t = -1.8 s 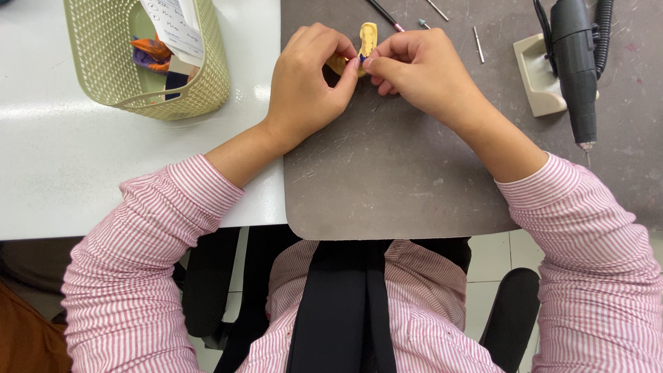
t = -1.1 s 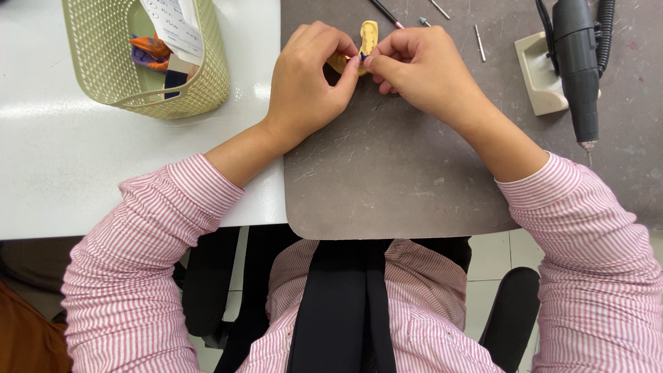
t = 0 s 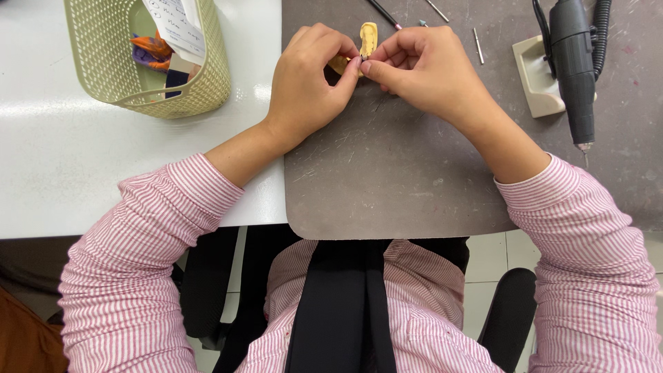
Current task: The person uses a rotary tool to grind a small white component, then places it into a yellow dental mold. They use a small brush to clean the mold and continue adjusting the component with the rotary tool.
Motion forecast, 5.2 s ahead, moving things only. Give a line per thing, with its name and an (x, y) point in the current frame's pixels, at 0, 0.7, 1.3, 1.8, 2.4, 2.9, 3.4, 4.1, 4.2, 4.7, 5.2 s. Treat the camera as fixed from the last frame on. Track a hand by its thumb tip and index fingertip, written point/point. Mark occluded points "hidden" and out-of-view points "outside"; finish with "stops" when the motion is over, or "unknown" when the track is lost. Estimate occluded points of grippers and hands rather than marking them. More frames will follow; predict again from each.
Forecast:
right hand: (368, 67)/(377, 65) (369, 64)/(374, 64) (371, 60)/(375, 58) (368, 59)/(369, 54) (366, 59)/(366, 55) (366, 61)/(370, 56) (367, 63)/(371, 62) (367, 54)/(368, 50) (368, 52)/(369, 50) (366, 51)/(372, 51) (366, 54)/(374, 53)

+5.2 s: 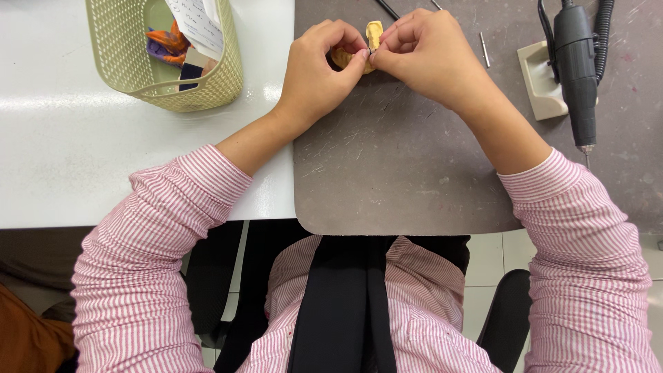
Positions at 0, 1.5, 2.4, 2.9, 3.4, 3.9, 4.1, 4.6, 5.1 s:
yellow dental mold: (371, 46) (367, 53) (357, 58) (353, 57) (346, 58) stops
small blue paper piece: (370, 52) hidden hidden hidden (413, 62) stops
black rotary tool: (576, 75) (576, 75) (576, 75) (576, 75) (573, 68) outside outside outside outside
small white dental component: hidden (368, 53) (362, 49) (351, 33) hidden hidden hidden hidden hidden
left hand: (363, 54)/(356, 52) (364, 57)/(357, 53) (356, 49)/(352, 45) (344, 35)/(351, 32) (355, 141)/(350, 139) (346, 144)/(343, 143) (356, 158)/(351, 154) (372, 201)/(371, 194) (375, 199)/(376, 192)
right hand: (376, 56)/(384, 56) (407, 42)/(416, 23) (385, 63)/(381, 44) (377, 56)/(386, 44) (557, 92)/(592, 101) outside outside outside outside

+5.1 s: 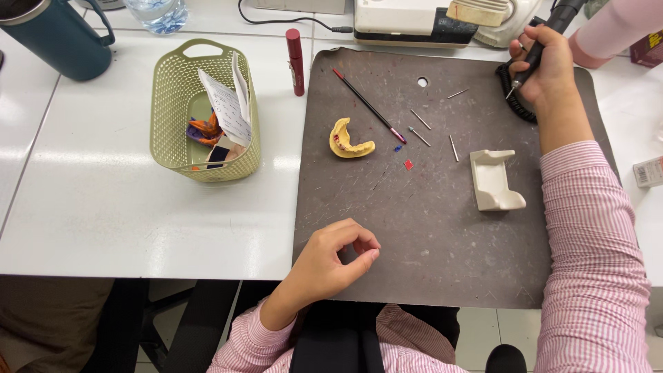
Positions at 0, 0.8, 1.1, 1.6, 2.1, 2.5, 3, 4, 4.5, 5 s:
black rotary tool: (545, 44) (644, 94) (599, 323) (469, 319) (454, 321) (455, 321) (454, 323) (457, 323) (459, 326) (459, 320)
small white dental component: hidden (365, 251) (390, 246) (398, 253) stops
left hand: (373, 256)/(373, 251) (358, 254)/(363, 249) (382, 244)/(388, 242) (391, 253)/(396, 248) (393, 259)/(396, 256) stops
right hand: (531, 30)/(536, 35) outside/(626, 102) (522, 296)/(557, 271) (421, 273)/(448, 273) (403, 277)/(426, 269) stops

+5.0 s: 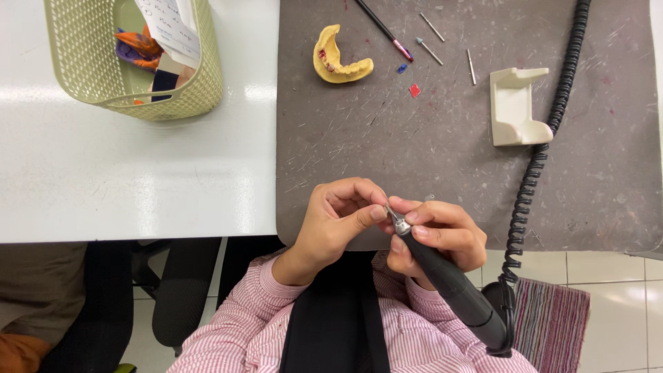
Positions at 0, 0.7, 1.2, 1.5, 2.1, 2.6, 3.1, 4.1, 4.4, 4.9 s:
right hand: (392, 237)/(420, 229) (395, 233)/(420, 225) (396, 232)/(419, 222) (393, 232)/(417, 222) (393, 230)/(418, 220) (405, 234)/(434, 220) (401, 238)/(431, 226) (391, 237)/(415, 225) stops

